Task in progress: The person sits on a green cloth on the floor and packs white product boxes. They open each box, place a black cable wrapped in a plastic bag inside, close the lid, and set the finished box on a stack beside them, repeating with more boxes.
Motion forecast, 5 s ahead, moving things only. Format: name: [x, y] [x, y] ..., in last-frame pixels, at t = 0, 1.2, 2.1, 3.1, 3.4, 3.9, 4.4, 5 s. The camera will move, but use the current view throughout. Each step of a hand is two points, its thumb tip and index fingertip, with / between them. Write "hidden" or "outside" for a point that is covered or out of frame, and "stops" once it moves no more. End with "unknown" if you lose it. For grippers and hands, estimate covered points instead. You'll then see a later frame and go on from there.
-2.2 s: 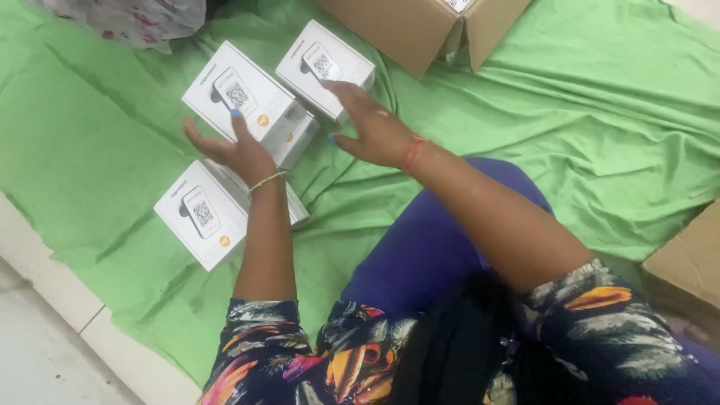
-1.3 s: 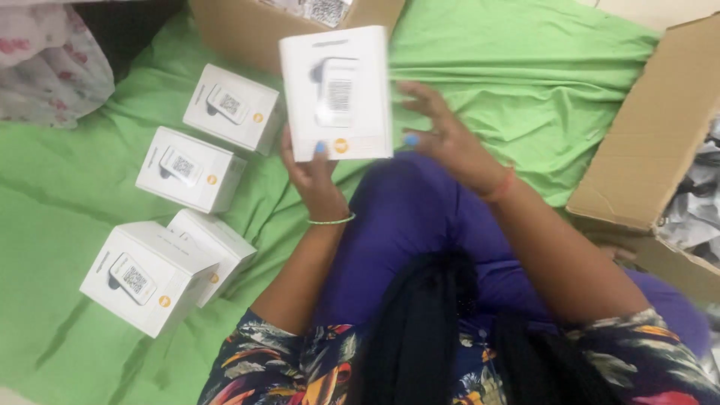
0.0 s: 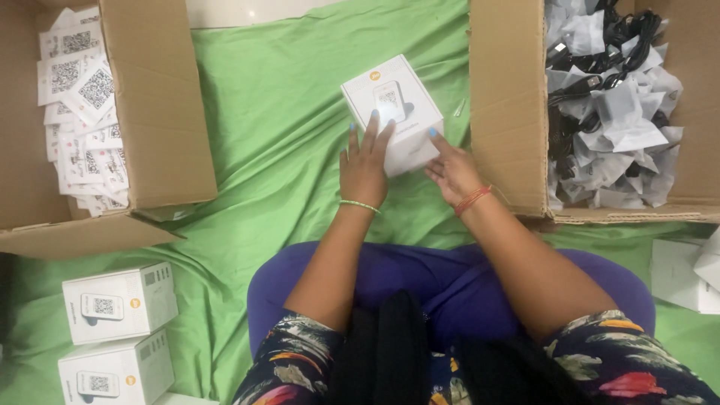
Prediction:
white product box with QR picture: [393, 114] [398, 119] [382, 108] [381, 109] [397, 109] [400, 119] [401, 129] [401, 129]
black cable in plastic bag: hidden hidden hidden [390, 144] [431, 152] [450, 120] [518, 119] [581, 96]
left hand: [372, 168]/[390, 124] [362, 116]/[359, 100] [368, 122]/[364, 101] [377, 121]/[373, 93] [378, 149]/[380, 95] [397, 121]/[397, 113] [477, 160]/[492, 118] [549, 164]/[570, 129]
right hand: [434, 135]/[427, 141] [405, 178]/[393, 155] [375, 135]/[375, 113] [390, 148]/[386, 129] [426, 176]/[420, 144] [446, 139]/[447, 111] [529, 118]/[529, 105] [605, 115]/[619, 99]

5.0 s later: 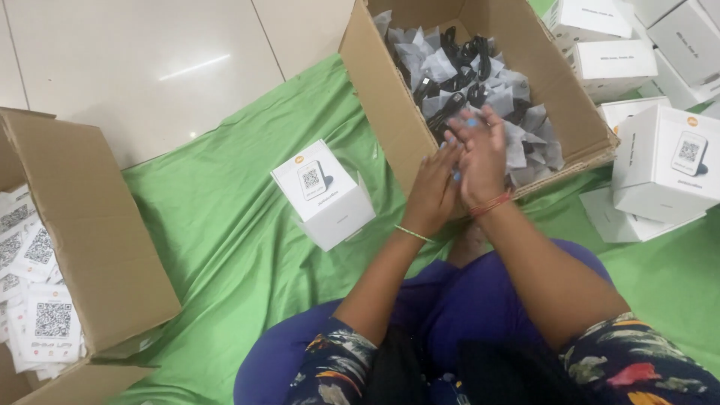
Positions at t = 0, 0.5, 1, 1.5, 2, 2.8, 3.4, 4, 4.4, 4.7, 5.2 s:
white product box with QR picture: [323, 194] [328, 203] [327, 202] [337, 193] [343, 195] [327, 189] [412, 140] [710, 147] [662, 180] stops
left hand: [456, 175]/[458, 144] [319, 233]/[284, 203] [329, 237]/[289, 208] [291, 207]/[305, 213] [301, 200]/[308, 203] [305, 204]/[288, 190] [386, 183]/[367, 170] [659, 177]/[646, 144] [636, 134]/[635, 106] [375, 131]/[362, 113] [120, 394]/[96, 401]
right hand: [477, 125]/[487, 109] [371, 224]/[355, 186] [371, 241]/[357, 193] [375, 199]/[369, 172] [380, 198]/[378, 183] [363, 197]/[366, 168] [465, 158]/[479, 124] outside [649, 160]/[716, 125] [383, 190]/[371, 155] outside/[91, 388]

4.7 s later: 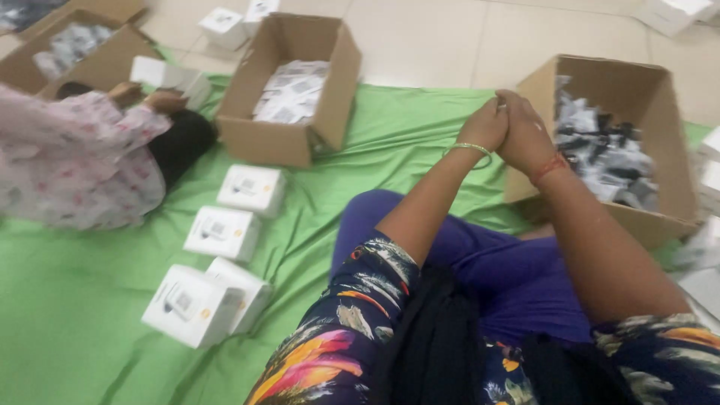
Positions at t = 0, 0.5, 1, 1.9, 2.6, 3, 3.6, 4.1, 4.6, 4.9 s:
white product box with QR picture: [252, 189] [228, 183] [239, 201] [386, 108] [423, 152] [424, 166] [434, 151] [435, 150] [440, 144] [441, 143]
left hand: [504, 105]/[501, 98] [254, 173]/[239, 171] [245, 215]/[230, 228] [350, 122]/[338, 113] [406, 168]/[388, 165] [403, 175]/[391, 154] [417, 164]/[410, 157] [420, 163]/[412, 157] [410, 162]/[412, 155] [424, 195]/[430, 151]
right hand: [491, 118]/[499, 88] [255, 182]/[250, 155] [263, 216]/[269, 188] [389, 147]/[416, 127] [458, 177]/[477, 157] [426, 223]/[424, 198] [450, 187]/[460, 166] [447, 183]/[436, 154] [456, 168]/[451, 155] [467, 156]/[463, 151]

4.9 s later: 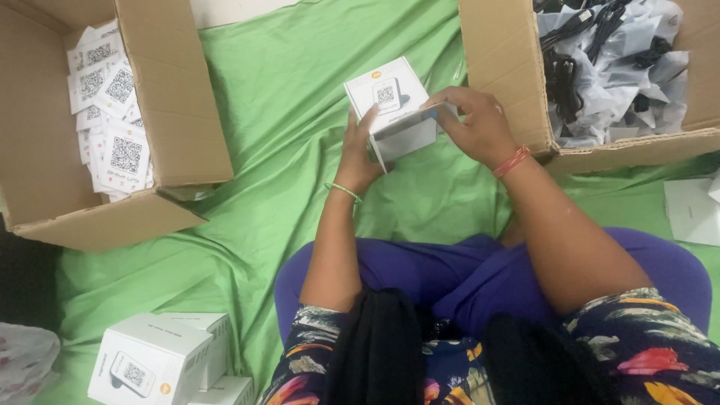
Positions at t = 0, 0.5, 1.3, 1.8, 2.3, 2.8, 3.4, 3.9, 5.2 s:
white product box with QR picture: [390, 109] [383, 114] [378, 116] [382, 107] [376, 105] [374, 113] [465, 147] [465, 147] [442, 150]
black cable in plastic bag: hidden hidden hidden hidden hidden [387, 135] [487, 117] hidden hidden
left hand: [391, 167]/[373, 105] [360, 118]/[361, 114] [368, 128]/[356, 99] [373, 128]/[363, 109] [371, 126]/[360, 106] [370, 126]/[361, 106] [379, 133]/[389, 116] [535, 103]/[535, 50] [374, 154]/[370, 140]
right hand: [437, 112]/[427, 105] [399, 167]/[386, 151] [408, 149]/[387, 123] [380, 130]/[383, 117] [381, 127]/[384, 117] [403, 151]/[381, 146] [488, 135]/[487, 96] [576, 46]/[599, 41] [466, 127]/[458, 108]

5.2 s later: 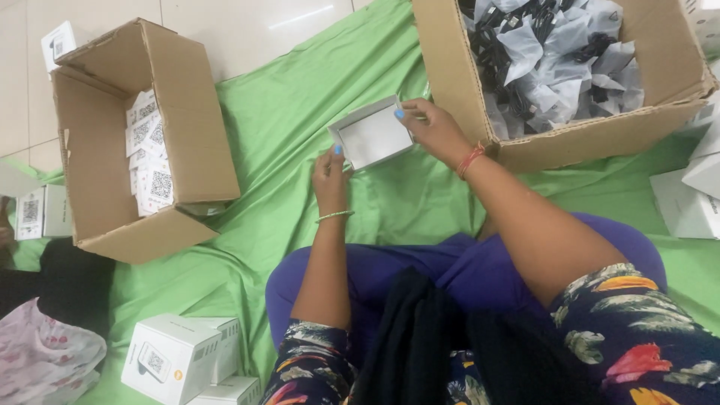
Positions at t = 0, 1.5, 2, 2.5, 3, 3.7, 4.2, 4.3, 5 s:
white product box with QR picture: [372, 135] [378, 153] [381, 94] outside outside hidden hidden hidden hidden
white product box with QR picture: [171, 359] [171, 359] [171, 359] [171, 359] [171, 359] [171, 359] [171, 359] [171, 359] [214, 245]
left hand: [337, 153]/[337, 145] [361, 168]/[341, 140] [351, 129]/[354, 107] outside outside [257, 193]/[220, 180] [72, 360]/[34, 386] [110, 369]/[60, 395] [195, 287]/[169, 260]
right hand: [400, 120]/[398, 108] [395, 126]/[399, 114] [381, 97]/[376, 60] outside outside [358, 177]/[338, 149] [185, 319]/[164, 306] [181, 335]/[159, 316] [241, 238]/[252, 191]

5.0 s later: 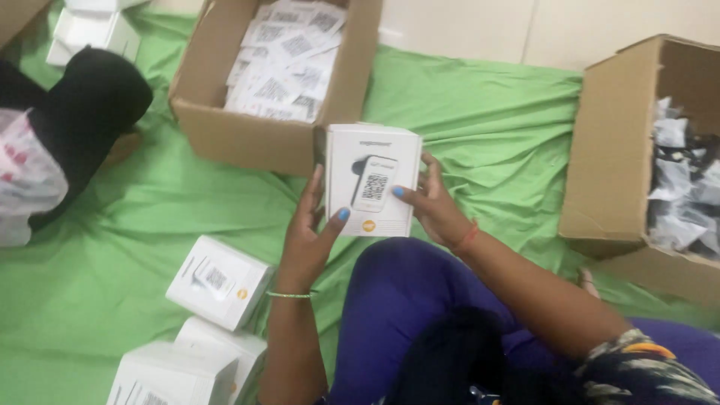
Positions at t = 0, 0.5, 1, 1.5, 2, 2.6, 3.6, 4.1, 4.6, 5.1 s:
white product box with QR picture: [372, 181] [574, 172] [504, 182] [503, 183] [511, 184] [515, 185] [518, 186] [504, 183] [506, 182] [539, 185]
left hand: [347, 211]/[318, 169] [545, 175]/[512, 145] [493, 172]/[478, 146] [503, 231]/[502, 172] [494, 226]/[505, 167] [520, 196]/[534, 181] [526, 194]/[529, 171] [527, 191]/[528, 167] [523, 191]/[525, 167] [538, 198]/[531, 146]
right hand: [399, 190]/[417, 152] [631, 212]/[608, 196] [553, 192]/[523, 201] [543, 196]/[517, 209] [564, 191]/[547, 197] [526, 230]/[514, 217] [517, 213]/[510, 204] [483, 199]/[486, 184] [486, 193]/[491, 184] [571, 236]/[582, 206]

